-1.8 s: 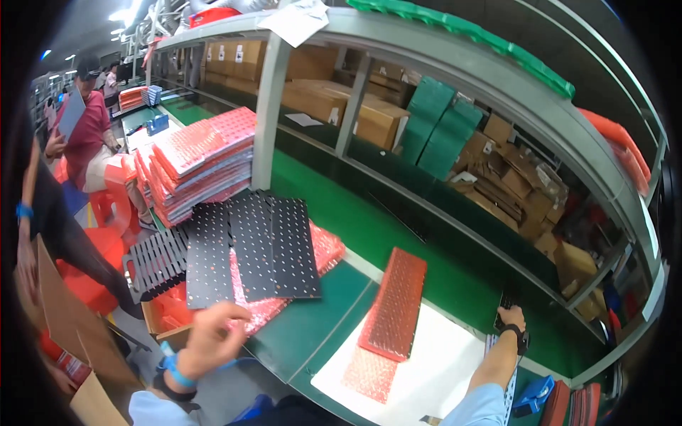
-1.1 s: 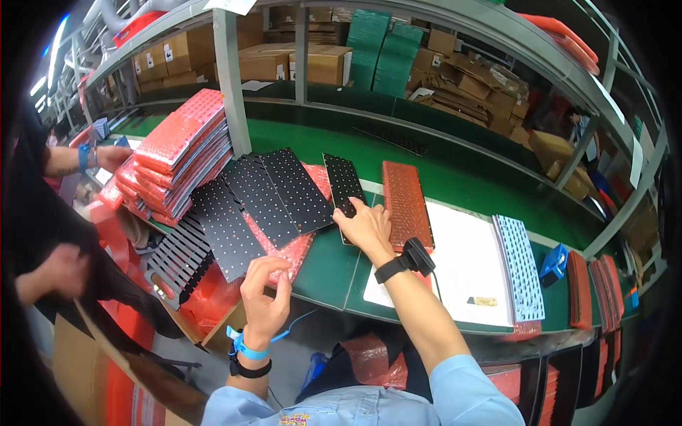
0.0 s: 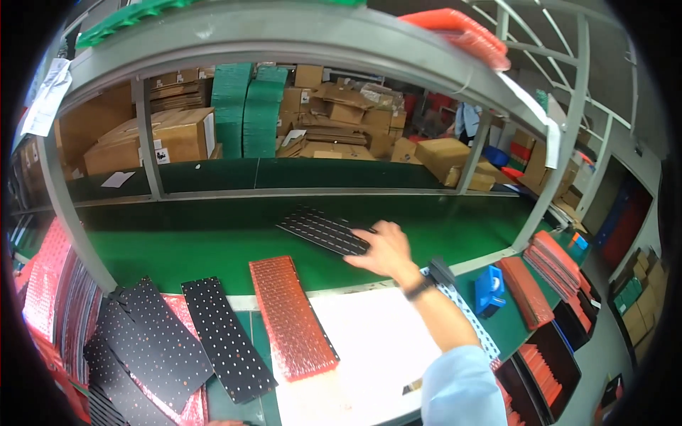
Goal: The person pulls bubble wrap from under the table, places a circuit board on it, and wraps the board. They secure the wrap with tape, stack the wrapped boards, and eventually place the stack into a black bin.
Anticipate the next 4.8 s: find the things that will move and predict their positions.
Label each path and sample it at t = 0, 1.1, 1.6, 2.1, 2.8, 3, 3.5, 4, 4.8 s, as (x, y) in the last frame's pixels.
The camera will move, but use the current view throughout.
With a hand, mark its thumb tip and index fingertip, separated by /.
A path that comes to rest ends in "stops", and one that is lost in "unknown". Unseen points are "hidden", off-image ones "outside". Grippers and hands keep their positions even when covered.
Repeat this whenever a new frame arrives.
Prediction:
stack of boards in red bubble wrap: (292, 316) (292, 316) (287, 321) (278, 312) (288, 312) stops
black dotted circuit board: (325, 232) (487, 350) stops
piece of clear tape: hidden hidden hidden hidden (492, 300) (491, 307) (301, 345) (296, 342) (302, 337)
left hand: outside (286, 357)/(281, 336) (301, 370)/(298, 356) (281, 340)/(275, 328) (291, 336)/(282, 327) (294, 336)/(286, 326) (293, 341)/(285, 332) (294, 345)/(286, 334) (292, 336)/(291, 327)
right hand: (351, 261)/(358, 232) (360, 386)/(353, 369) (340, 355)/(335, 350) (471, 271)/(469, 268) (502, 293)/(492, 299) (490, 303)/(486, 309) (314, 353)/(324, 347) (315, 347)/(324, 339) (309, 314)/(315, 329)

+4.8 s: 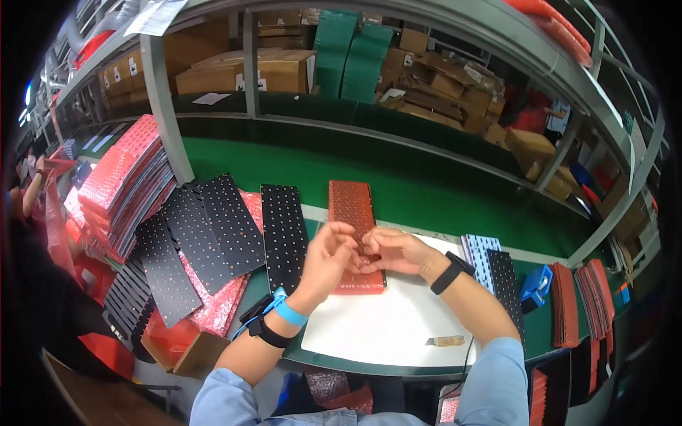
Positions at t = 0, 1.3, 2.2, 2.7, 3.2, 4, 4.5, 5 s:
stack of boards in red bubble wrap: (354, 232) (350, 234) (352, 236) (353, 236) (361, 236) (403, 211) (411, 237) (410, 241)
left hand: (351, 250)/(353, 241) (360, 258)/(360, 259) (348, 258)/(339, 256) (350, 260)/(340, 257) (349, 258)/(343, 246) (350, 189)/(355, 161) (415, 259)/(411, 204) (409, 265)/(407, 206)
right hand: (374, 233)/(373, 249) (368, 247)/(376, 263) (364, 261)/(375, 265) (365, 260)/(375, 251) (384, 213)/(398, 200) (418, 220)/(391, 217) (419, 232)/(390, 225) (415, 236)/(388, 228)

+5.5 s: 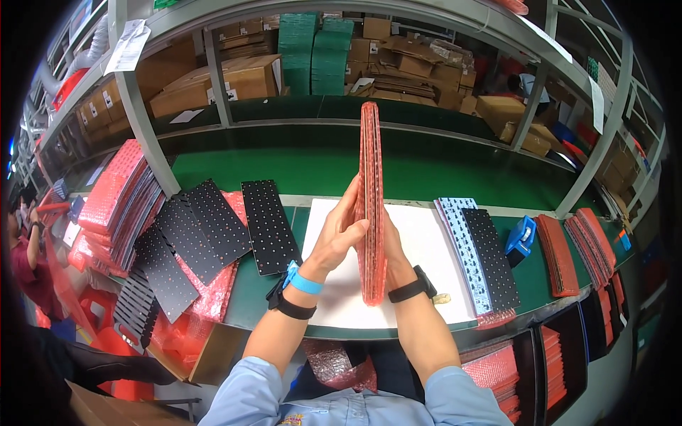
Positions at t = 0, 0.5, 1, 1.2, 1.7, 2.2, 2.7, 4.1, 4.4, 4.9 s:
stack of boards in red bubble wrap: (371, 204) (367, 205) (372, 212) (527, 217) (557, 247) (558, 256) stops
long red bubble wrap strip: (341, 366) (341, 366) (341, 366) (341, 366) (341, 366) (339, 378) (490, 358) (452, 397) (445, 395) (488, 272)
left hand: (367, 221)/(362, 174) (367, 224)/(356, 175) (342, 228)/(352, 186) (358, 243)/(376, 192) (321, 290)/(338, 259) (310, 384)/(301, 370) (420, 410)/(436, 368) (351, 313)/(355, 302) (358, 316)/(359, 305) (388, 351)/(401, 344)
right hand: (381, 201)/(355, 200) (377, 200)/(351, 200) (412, 208)/(394, 198) (543, 229)/(549, 212) (559, 241)/(568, 241) (371, 408)/(353, 380) (532, 354)/(561, 303) outside outside (517, 368)/(560, 271)

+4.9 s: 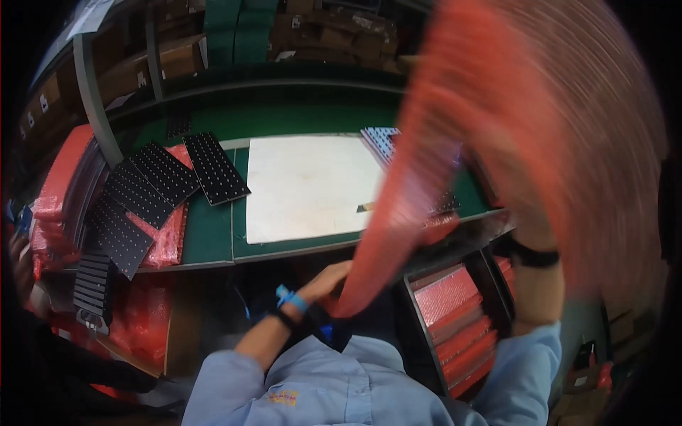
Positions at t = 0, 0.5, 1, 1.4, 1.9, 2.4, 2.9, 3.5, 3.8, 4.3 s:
long red bubble wrap strip: (426, 149) (338, 165) (298, 168) (387, 137) (314, 181) (309, 149) (306, 164) (299, 179) (304, 173) (326, 183)
black dotted circuit board: (179, 125) (179, 125) (179, 125) (179, 125) (179, 125) (216, 87) (271, 83) (284, 141) (293, 144) (280, 144)
left hand: (350, 275)/(360, 270) (342, 291)/(345, 282) (289, 308)/(292, 304) (312, 327)/(318, 323) (327, 235)/(329, 218) (323, 263)/(321, 249) (321, 239)/(318, 217) (318, 243)/(310, 232) (320, 239)/(316, 223) (327, 247)/(328, 228)
right hand: (476, 151)/(473, 80) (359, 96)/(353, 85) (343, 59)/(350, 50) (392, 1)/(384, 7) (315, 133)/(323, 120) (223, 122)/(235, 111) (305, 145)/(317, 124) (300, 187)/(316, 170) (303, 190)/(316, 174) (321, 138)/(327, 139)

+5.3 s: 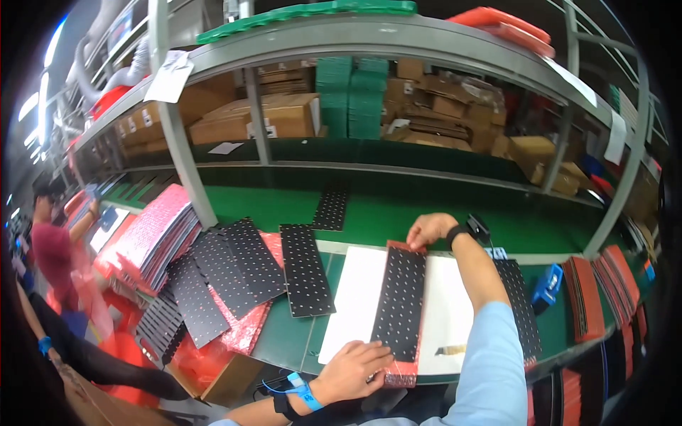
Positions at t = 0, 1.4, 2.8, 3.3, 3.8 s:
long red bubble wrap strip: (403, 314) (417, 297) (412, 335) (391, 312) (386, 319)
black dotted circuit board: (331, 208) (376, 208) (403, 305) (388, 272) (390, 328)
left hand: (384, 370)/(393, 358) (387, 383)/(393, 364) (384, 371)/(393, 358) (378, 363)/(380, 352) (367, 390)/(371, 378)
right hand: (412, 249)/(410, 246) (361, 206)/(375, 197) (408, 258)/(407, 243) (414, 261)/(419, 250) (390, 368)/(393, 369)

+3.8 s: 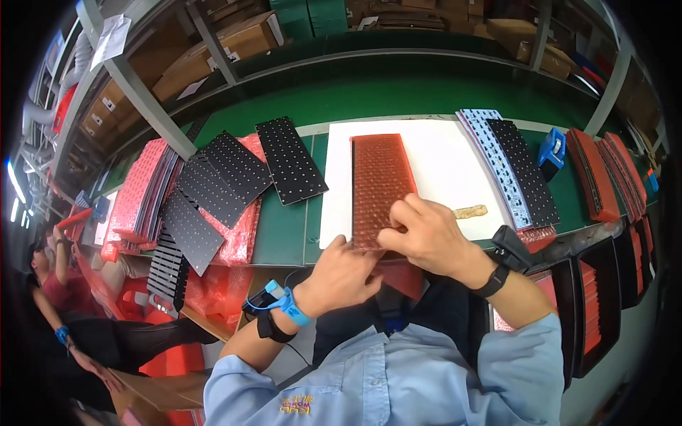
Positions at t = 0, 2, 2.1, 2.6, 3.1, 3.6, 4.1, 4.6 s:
long red bubble wrap strip: (384, 197) (394, 157) (401, 172) (389, 147) (389, 147) (373, 187) (391, 230) (400, 246)
black dotted circuit board: hidden (225, 122) (226, 122) (267, 91) (296, 90) (351, 137) (357, 165) (364, 171)
left hand: (377, 276)/(378, 260) (399, 283)/(400, 262) (382, 288)/(384, 271) (363, 265)/(368, 244) (372, 251)/(381, 230) (362, 242)/(368, 227) (341, 240)/(344, 231) (371, 240)/(381, 221)
right hand: (392, 240)/(396, 240) (246, 119)/(244, 112) (217, 144)/(215, 135) (264, 104)/(274, 98) (298, 101)/(308, 85) (361, 160)/(376, 127) (350, 184)/(374, 159) (358, 130)/(358, 113)

